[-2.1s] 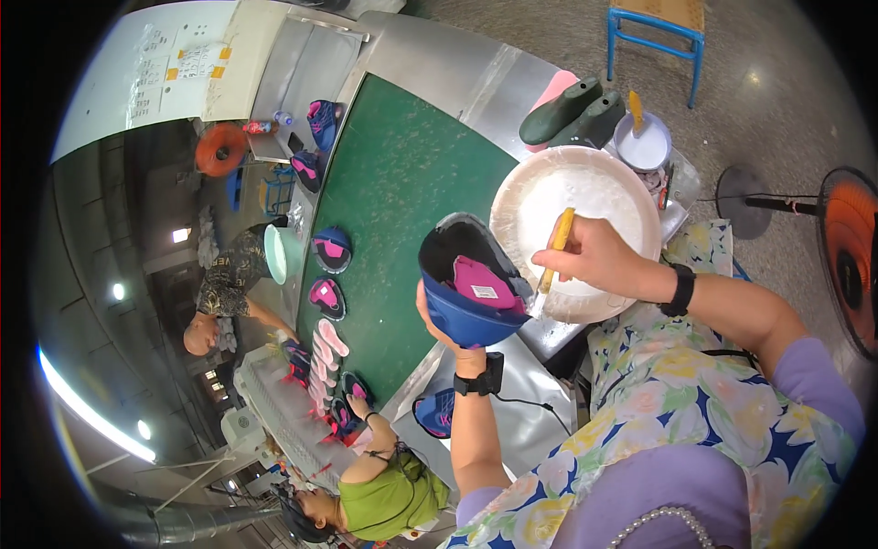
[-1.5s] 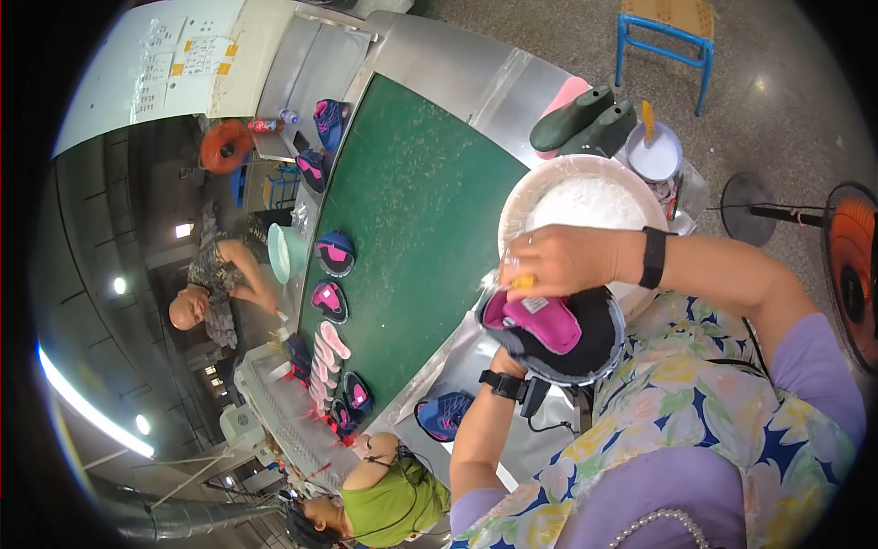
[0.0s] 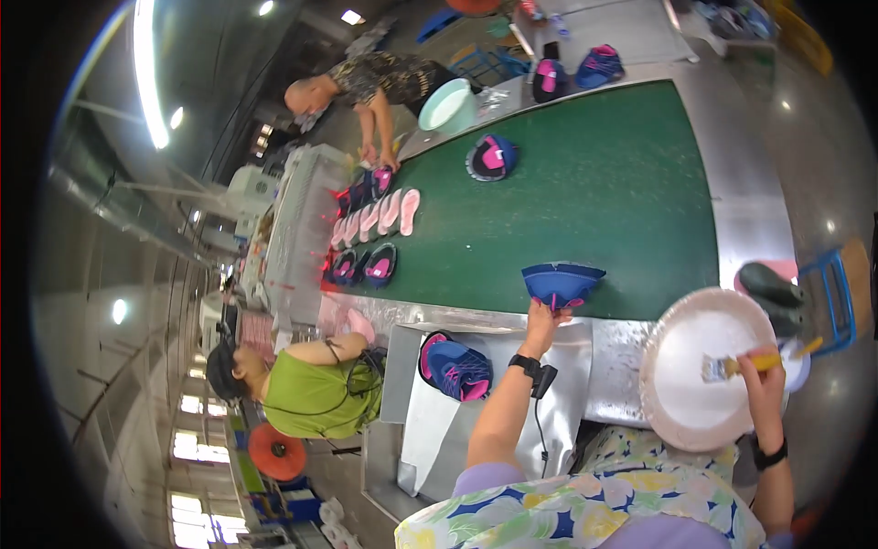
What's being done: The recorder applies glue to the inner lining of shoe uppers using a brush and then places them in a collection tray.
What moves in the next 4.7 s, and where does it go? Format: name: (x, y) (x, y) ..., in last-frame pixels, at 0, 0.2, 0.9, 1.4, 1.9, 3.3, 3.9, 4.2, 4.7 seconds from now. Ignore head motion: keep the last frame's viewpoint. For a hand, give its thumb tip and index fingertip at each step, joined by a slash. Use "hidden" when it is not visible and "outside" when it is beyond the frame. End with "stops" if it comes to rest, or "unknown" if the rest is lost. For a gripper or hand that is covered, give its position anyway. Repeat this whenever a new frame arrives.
yellow-handled glue brush: (741, 365) (737, 365) (712, 372) (709, 404) (722, 416) (737, 412) (716, 387) (726, 375) (722, 367)
blue shoe upper with pink lining: (562, 284) (542, 245) (517, 188) (517, 188) (517, 188) (517, 188) (517, 188) hidden hidden
blue shoe upper with pink lining: (549, 80) (549, 80) (549, 80) (549, 80) (549, 80) (606, 179) (606, 300) (586, 298) (543, 297)
left hand: (553, 297)/(553, 288) (552, 266)/(551, 260) (573, 311)/(577, 299) (586, 431)/(586, 421) (590, 434)/(591, 419) (599, 209)/(586, 190) (596, 256)/(596, 251) (594, 279)/(584, 265) (557, 290)/(563, 278)
right hand: (744, 362)/(749, 362) (741, 360)/(748, 359) (716, 368)/(721, 367) (710, 402)/(715, 399) (725, 413)/(730, 410) (739, 409)/(742, 406) (716, 387)/(721, 387) (723, 373)/(726, 373) (714, 379)/(721, 372)

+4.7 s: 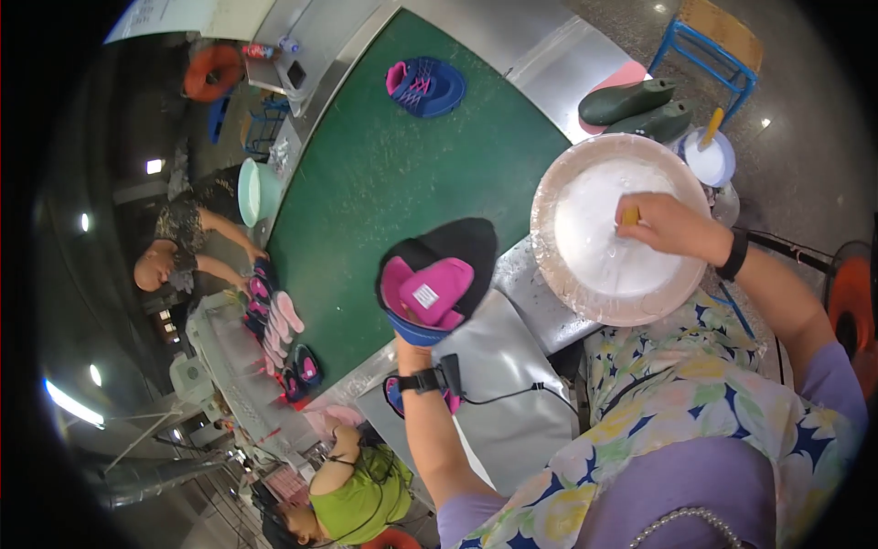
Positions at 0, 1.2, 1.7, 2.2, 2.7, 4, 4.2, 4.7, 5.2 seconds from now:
yellow-handled glue brush: (627, 220) (631, 205) (558, 271) (593, 233) (609, 246) (680, 224) (695, 226) (655, 206) (624, 235)
blue shoe upper with pink lining: (434, 281) (504, 282) (577, 324) (568, 327) (553, 332) (478, 137) (498, 55) (495, 40) (495, 40)
stack of blue and pink shoe uppers: (395, 395) (395, 395) (395, 395) (395, 395) (395, 395) (395, 395) (395, 395) (395, 395) (431, 381)
left hand: (418, 282)/(416, 266) (469, 284)/(469, 263) (547, 288)/(551, 265) (506, 300)/(506, 275) (502, 301)/(503, 275) (472, 172)/(455, 154) (494, 79)/(478, 73) (418, 289)/(396, 287) (434, 389)/(442, 406)
right hand: (627, 238)/(630, 226) (626, 208)/(630, 200) (565, 298)/(558, 275) (592, 259)/(594, 242) (614, 273)/(609, 252) (683, 222)/(688, 216) (697, 223)/(703, 218) (658, 197)/(659, 192) (622, 227)/(623, 222)

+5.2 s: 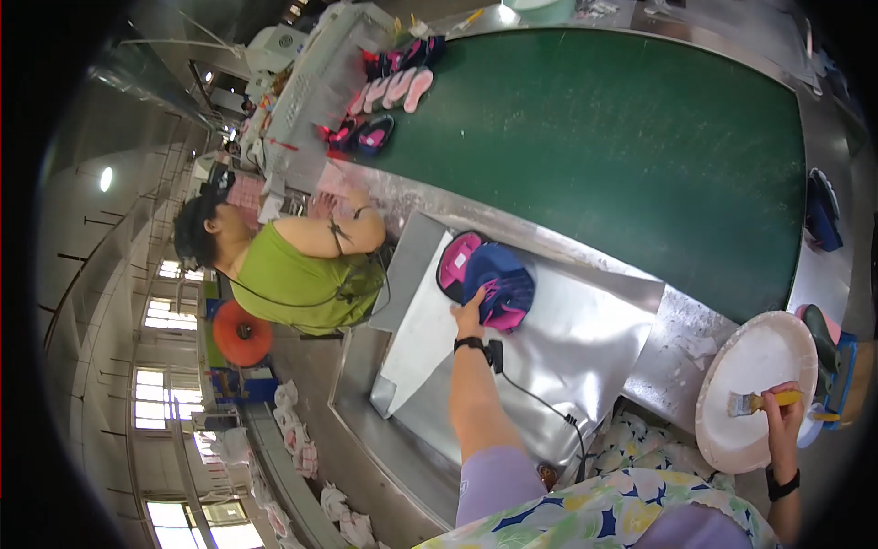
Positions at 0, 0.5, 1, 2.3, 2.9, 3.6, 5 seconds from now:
yellow-handled glue brush: (764, 401) (744, 400) (753, 437) (768, 425) (752, 414) (745, 418) (761, 412)
stack of blue and pink shoe uppers: (487, 280) (467, 276) (488, 293) (543, 377) (516, 376) (518, 376) (524, 371)
left hand: (483, 288)/(456, 303) (448, 295)/(448, 296) (470, 309)/(472, 302) (515, 391)/(516, 376) (504, 389)/(513, 388) (507, 387)/(519, 392) (490, 274)/(477, 241)
right hand: (769, 396)/(773, 395) (746, 399)/(751, 398) (751, 437)/(754, 435) (785, 417)/(777, 416) (767, 406)/(759, 403) (759, 413)/(752, 411) (777, 407)/(772, 406)

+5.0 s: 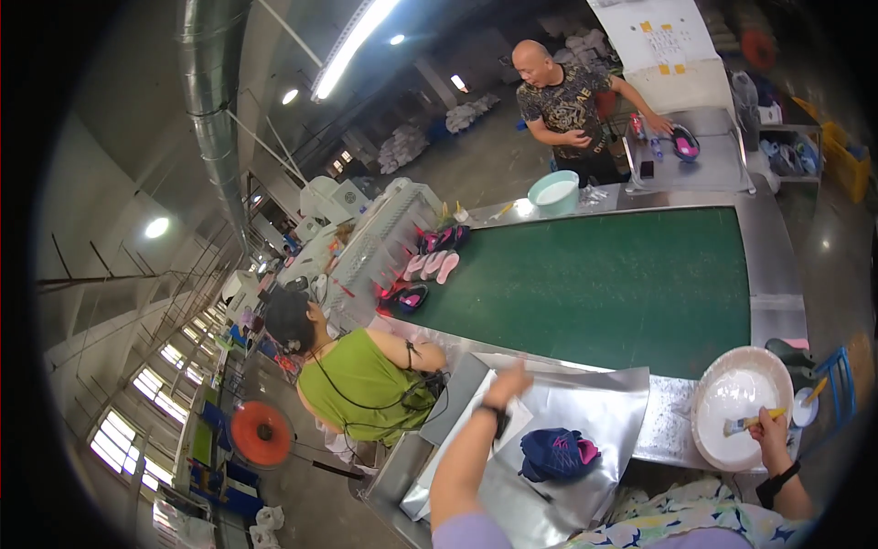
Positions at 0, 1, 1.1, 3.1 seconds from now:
yellow-handled glue brush: (753, 420) (748, 407) (746, 405) (734, 439)
left hand: (533, 377)/(523, 359) (528, 481)/(506, 478) (529, 482)/(513, 482) (531, 443)/(523, 442)
right hand: (763, 407)/(761, 412) (759, 391)/(756, 397) (757, 390)/(754, 396) (737, 435)/(741, 433)

